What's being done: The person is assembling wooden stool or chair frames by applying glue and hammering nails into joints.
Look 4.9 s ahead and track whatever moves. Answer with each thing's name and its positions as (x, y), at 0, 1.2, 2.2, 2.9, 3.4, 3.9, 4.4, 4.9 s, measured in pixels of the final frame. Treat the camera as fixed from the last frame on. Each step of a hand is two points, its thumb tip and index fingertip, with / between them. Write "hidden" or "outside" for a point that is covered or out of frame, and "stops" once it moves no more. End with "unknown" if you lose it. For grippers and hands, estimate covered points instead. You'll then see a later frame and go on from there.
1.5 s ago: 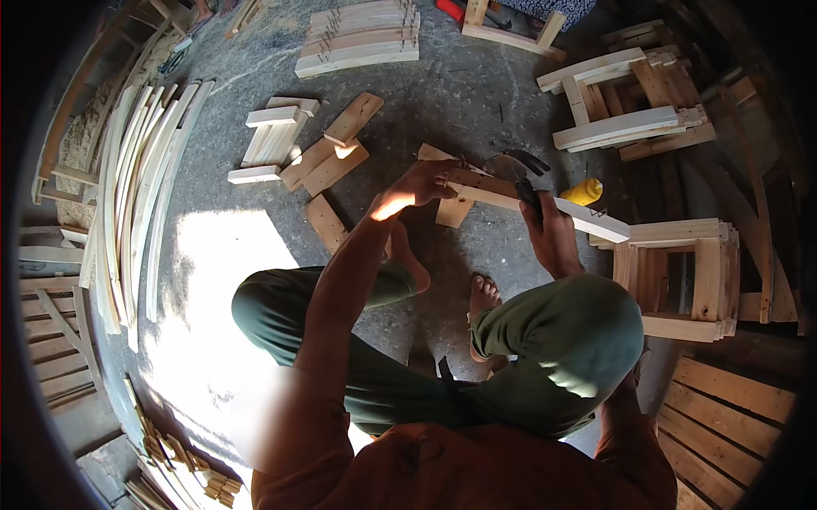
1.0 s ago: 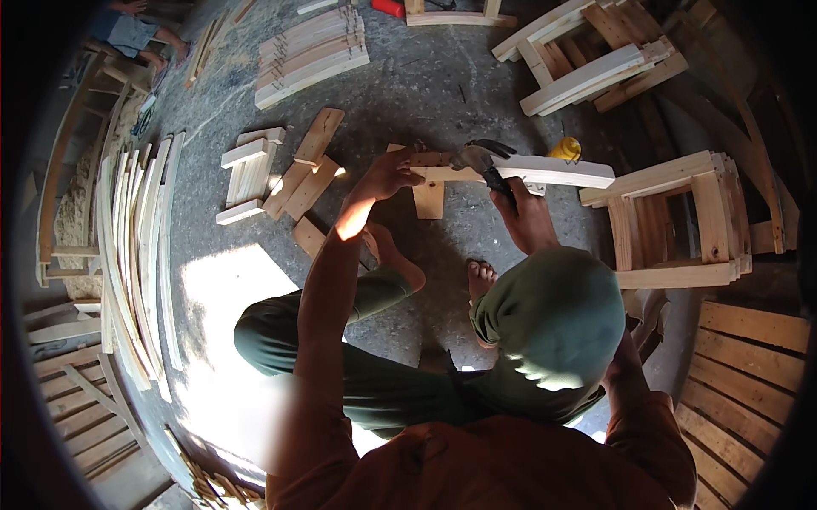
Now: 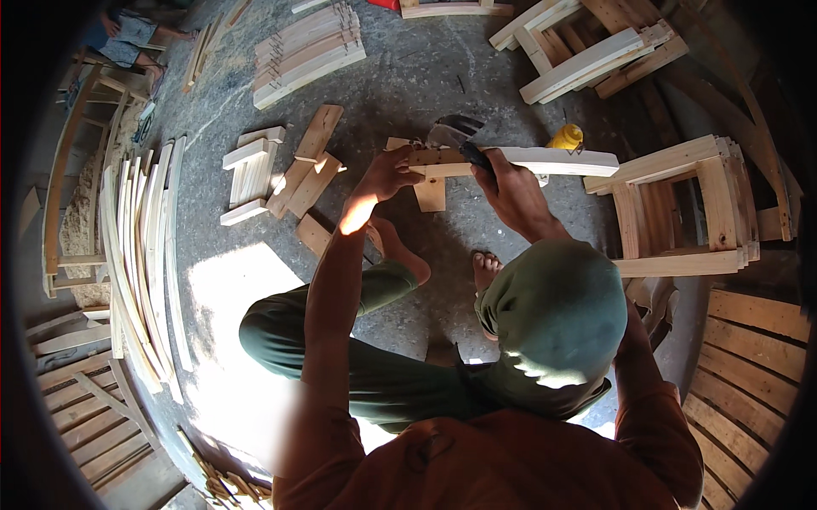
claw hammer with black handle: (470, 149) (467, 145) (514, 225) (431, 116) (425, 136) (452, 85) (474, 115) (459, 122)
L-shaped wooden frame piece: (511, 161) (506, 158) (502, 152) (499, 148) (495, 150) (507, 148) (491, 160) (494, 154)
left hand: (420, 182)/(423, 151) (420, 180)/(422, 152) (423, 178)/(424, 149) (422, 176)/(423, 147) (417, 174)/(416, 147) (424, 170)/(423, 141) (429, 171)/(431, 143) (432, 168)/(432, 141)
right hand: (477, 169)/(487, 153) (472, 164)/(486, 158) (513, 240)/(520, 245) (444, 132)/(461, 126) (439, 150)/(455, 142) (450, 114)/(471, 112) (464, 141)/(488, 133) (459, 144)/(480, 124)

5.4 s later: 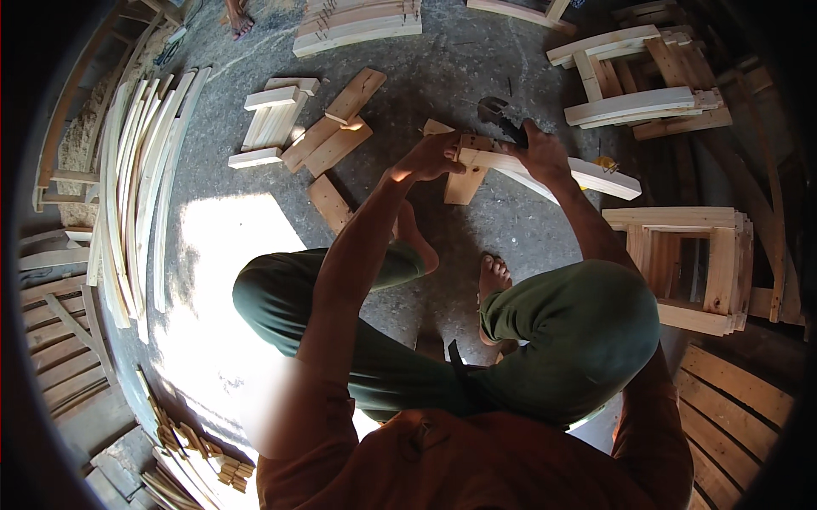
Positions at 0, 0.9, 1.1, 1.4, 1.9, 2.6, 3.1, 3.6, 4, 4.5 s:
claw hammer with black handle: (507, 125) (501, 125) (501, 127) (510, 126) (515, 134) (533, 144) (513, 184) (498, 197) (488, 211) (528, 183)
L-shaped wooden frame piece: (539, 163) (542, 161) (545, 170) (548, 170) (552, 184) (533, 188) (501, 214) (484, 219) (477, 219) (493, 204)
left hand: (463, 172)/(470, 143) (430, 134)/(457, 135) (425, 128)/(457, 133) (435, 127)/(464, 134) (453, 121)/(476, 133) (465, 123)/(462, 142) (446, 167)/(447, 156) (439, 171)/(420, 189) (433, 185)/(430, 181) (438, 162)/(428, 174)
right hand: (504, 146)/(526, 131) (501, 142)/(521, 130) (500, 145)/(520, 134) (504, 147)/(528, 136) (508, 160)/(534, 157) (520, 149)/(537, 169) (497, 195)/(510, 206) (493, 209)/(500, 215) (489, 219)/(498, 221) (515, 199)/(529, 205)

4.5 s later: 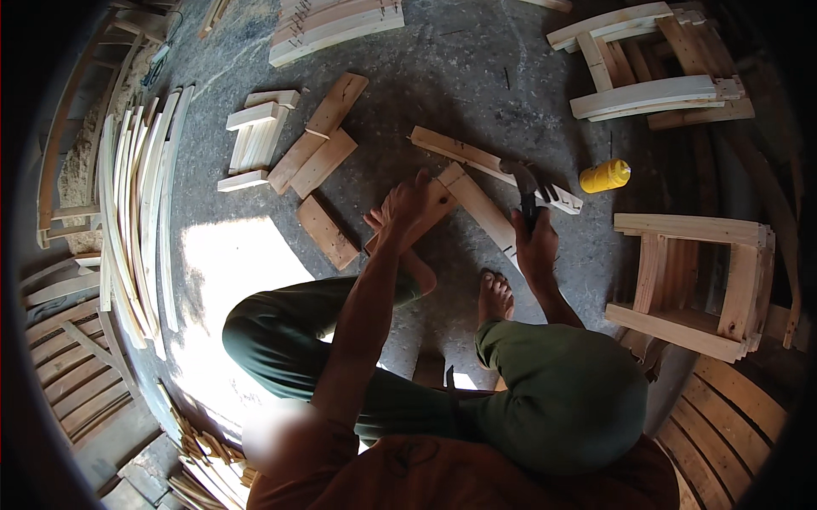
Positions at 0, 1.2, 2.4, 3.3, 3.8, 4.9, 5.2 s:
claw hammer with black handle: (527, 198) (477, 204) (463, 209) (512, 169) (467, 201) (494, 216) (510, 249)
L-shaped wooden frame piece: (492, 219) (520, 205) (524, 216) (503, 204) (513, 201) (516, 211) (523, 215)
left hand: (427, 178)/(419, 190) (428, 216)/(424, 180) (438, 239)/(440, 203) (421, 216)/(421, 183) (418, 209)/(418, 174) (392, 174)/(411, 163) (410, 175)/(419, 163)
right hand: (513, 217)/(530, 222) (474, 230)/(492, 210) (468, 238)/(478, 220) (491, 224)/(517, 214) (470, 225)/(483, 211) (491, 241)/(504, 235) (509, 269)/(520, 267)

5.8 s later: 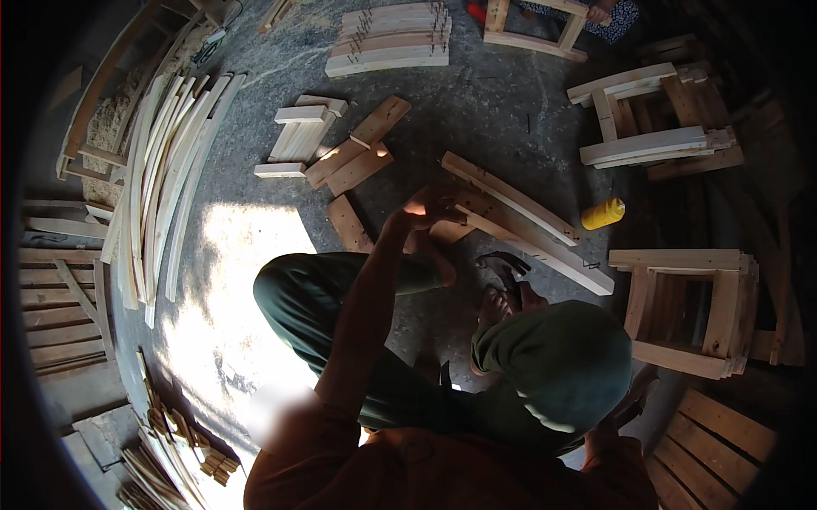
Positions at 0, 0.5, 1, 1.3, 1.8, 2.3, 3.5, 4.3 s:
claw hammer with black handle: (508, 280) (496, 203) (529, 165) (541, 163) (495, 194) (508, 284) (469, 267) (469, 267)
L-shaped wooden frame piece: (530, 240) (528, 227) (521, 223) (522, 220) (525, 223) (528, 202) (489, 215) (502, 244)
left hand: (463, 218)/(466, 186) (445, 206)/(448, 178) (438, 205)/(440, 181) (436, 206)/(438, 186) (436, 204)/(437, 180) (440, 191)/(442, 173) (430, 209)/(417, 175) (427, 254)/(433, 210)
right hand: (514, 269)/(526, 266) (498, 221)/(511, 210) (500, 209)/(512, 202) (505, 201)/(518, 196) (496, 214)/(510, 210) (509, 283)/(524, 272) (484, 223)/(490, 210) (501, 234)/(502, 232)

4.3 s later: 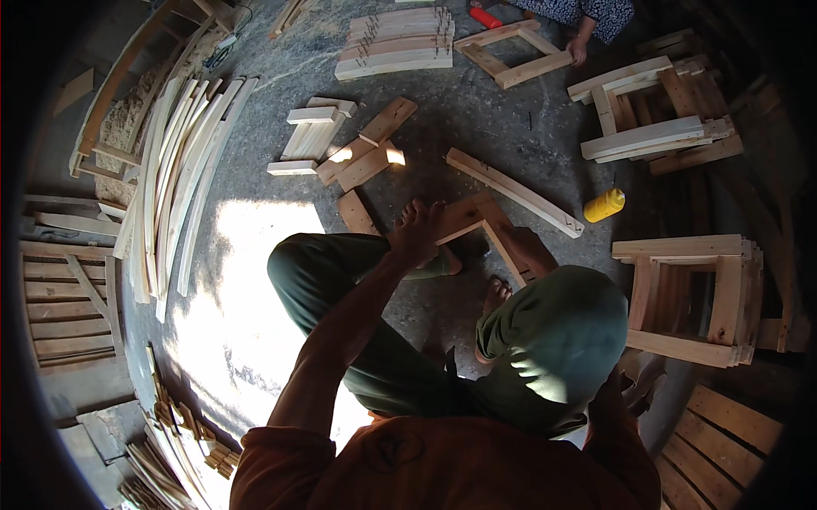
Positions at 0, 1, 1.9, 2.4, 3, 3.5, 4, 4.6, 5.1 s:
L-shaped wooden frame piece: (502, 233) (473, 181) (404, 106) (323, 92) (310, 200) (338, 198) (365, 172) (370, 162) (373, 160)
short wooden block: (313, 115) (313, 115) (313, 115) (313, 115) (313, 115) (299, 120) (512, 167) (515, 252) (514, 256)
left hand: (429, 244)/(433, 202) (514, 201)/(522, 162) (430, 89)/(427, 84) (303, 35)/(317, 36) (279, 180)/(292, 174) (319, 179)/(328, 175) (358, 134)/(368, 141) (390, 152)/(382, 132) (526, 269)/(545, 245)
right hand: (501, 225)/(502, 223) (429, 191)/(427, 166) (445, 220)/(450, 210) (376, 224)/(380, 219) (430, 141)/(435, 139) (321, 123)/(318, 105) (548, 155)/(543, 168) (607, 224)/(599, 236) (605, 206)/(596, 206)

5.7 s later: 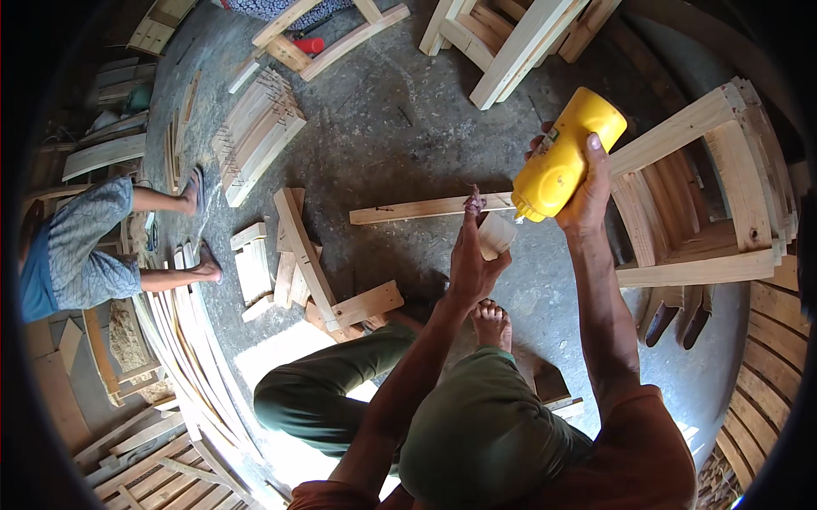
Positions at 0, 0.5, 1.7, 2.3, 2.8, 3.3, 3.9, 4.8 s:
short wooden block: (494, 237) (506, 246) (509, 247) (499, 237) (487, 242) (465, 241) (429, 227) (454, 262)
yellow glue bottle: (567, 156) (587, 211) (575, 211) (592, 198) (547, 218) (566, 225) (552, 235) (552, 235)
left hand: (505, 250)/(473, 203) (519, 268)/(475, 209) (521, 273)/(474, 215) (516, 269)/(467, 212) (516, 275)/(466, 218) (488, 257)/(444, 222) (440, 230)/(376, 207) (316, 255)/(283, 245)
right hand: (589, 136)/(558, 123) (585, 175)/(581, 124) (621, 173)/(578, 129) (646, 161)/(596, 136) (563, 192)/(545, 190) (569, 229)/(555, 230) (451, 251)/(455, 226) (444, 279)/(457, 248)

